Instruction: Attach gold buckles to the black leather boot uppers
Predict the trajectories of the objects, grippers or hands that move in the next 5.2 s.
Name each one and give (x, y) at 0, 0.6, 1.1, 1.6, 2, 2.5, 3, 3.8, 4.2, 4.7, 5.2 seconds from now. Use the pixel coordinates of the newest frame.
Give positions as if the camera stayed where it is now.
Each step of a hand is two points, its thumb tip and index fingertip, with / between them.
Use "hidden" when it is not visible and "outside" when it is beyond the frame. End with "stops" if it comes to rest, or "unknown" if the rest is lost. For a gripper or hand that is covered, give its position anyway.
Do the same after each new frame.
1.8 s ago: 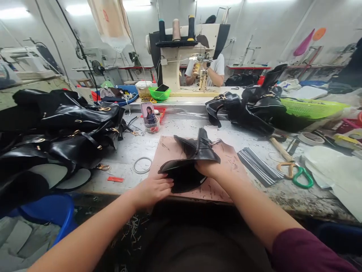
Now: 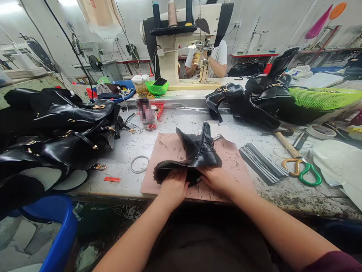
black leather boot upper with gold buckle: (191, 155) (193, 158) (188, 156) (186, 162) (187, 162) (184, 167) (181, 168) (178, 162) (195, 151) (186, 154) (188, 153)
left hand: (186, 182)/(188, 170) (187, 207)/(189, 183) (168, 170)/(158, 156) (166, 180)/(166, 174) (165, 181)/(165, 174) (165, 197)/(167, 189) (169, 196)/(170, 189) (196, 210)/(193, 187) (200, 176)/(202, 174) (201, 169)/(204, 169) (203, 167)/(204, 169)
right hand: (202, 175)/(191, 166) (207, 188)/(194, 179) (197, 166)/(190, 158) (184, 177)/(183, 166) (177, 196)/(179, 176) (173, 206)/(180, 178) (170, 208)/(176, 181) (204, 166)/(194, 161) (214, 167)/(205, 163) (212, 166)/(210, 170) (210, 165)/(208, 164)

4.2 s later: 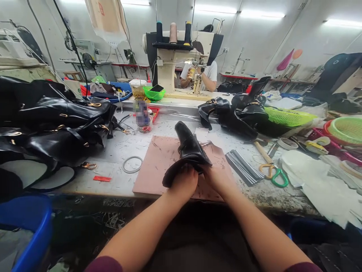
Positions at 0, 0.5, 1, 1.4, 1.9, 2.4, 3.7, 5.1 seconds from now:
black leather boot upper with gold buckle: (188, 153) (180, 157) (182, 155) (184, 155) (184, 156) (181, 157) hidden (188, 162)
left hand: (192, 177)/(194, 175) (192, 171)/(196, 171) (194, 169)/(195, 171) (195, 172)/(197, 169) (195, 177)/(197, 174) (204, 191)/(200, 171) (168, 176)/(167, 157) (180, 180)/(187, 169)
right hand: (204, 169)/(196, 165) (203, 167)/(200, 172) (201, 167)/(199, 167) (203, 169)/(197, 165) (204, 172)/(199, 170) (211, 176)/(199, 172) unknown

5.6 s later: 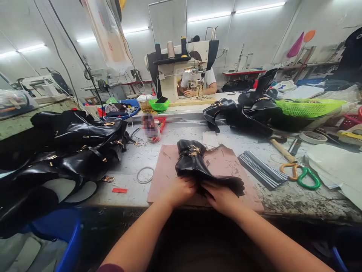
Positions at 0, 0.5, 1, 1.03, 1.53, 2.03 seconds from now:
left hand: (196, 187)/(199, 187) (197, 185)/(204, 178) (198, 188)/(200, 184) (198, 188)/(200, 184) (196, 185)/(197, 186) (198, 206)/(199, 187)
right hand: (208, 194)/(197, 184) (207, 191)/(196, 185) (214, 192)/(205, 185) (213, 194)/(204, 186) (210, 189)/(206, 189) (215, 202)/(204, 199)

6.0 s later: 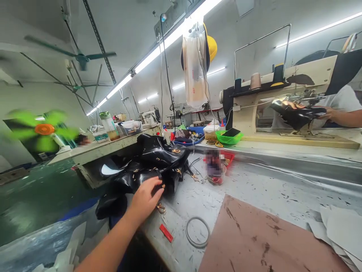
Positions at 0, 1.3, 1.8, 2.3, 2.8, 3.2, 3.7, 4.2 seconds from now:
black leather boot upper with gold buckle: (144, 180) (208, 185) outside outside outside outside hidden hidden
left hand: (162, 188)/(163, 183) (190, 202)/(188, 192) outside (238, 249)/(248, 261) (245, 251)/(255, 258) (237, 265)/(246, 260) unknown

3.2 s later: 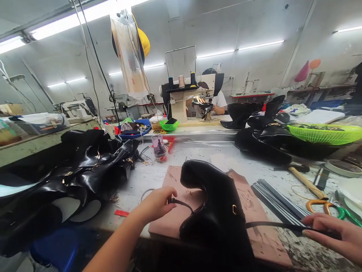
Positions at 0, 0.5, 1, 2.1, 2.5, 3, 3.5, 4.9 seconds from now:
black leather boot upper with gold buckle: (218, 208) (219, 208) (222, 210) (222, 213) (220, 217) (221, 217) (222, 217) (218, 211)
left hand: (171, 203)/(176, 198) (216, 222)/(230, 211) (224, 205)/(222, 205) (230, 233)/(229, 232) (229, 238)/(239, 234) (235, 240)/(242, 232) (238, 243)/(238, 245) (230, 228)/(233, 222)
right hand: (302, 234)/(325, 242) (248, 212)/(240, 216) (239, 211)/(236, 209) (248, 240)/(239, 240) (268, 231)/(256, 233) (245, 229)/(242, 231) (243, 220)/(247, 212) (259, 255)/(255, 251)

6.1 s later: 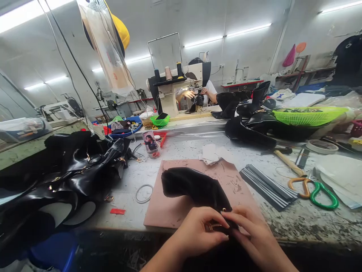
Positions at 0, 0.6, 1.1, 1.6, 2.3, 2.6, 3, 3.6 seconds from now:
left hand: (227, 241)/(230, 230) (215, 226)/(217, 214) (219, 226)/(219, 220) (227, 238)/(220, 227) (221, 234)/(223, 224) (219, 233)/(221, 220) (222, 230)/(223, 228) (220, 229)/(222, 229)
right hand: (232, 226)/(221, 215) (227, 222)/(220, 215) (226, 225)/(220, 219) (223, 222)/(225, 232) (223, 215)/(226, 227) (220, 217)/(222, 227) (220, 217)/(219, 221) (230, 209)/(229, 216)

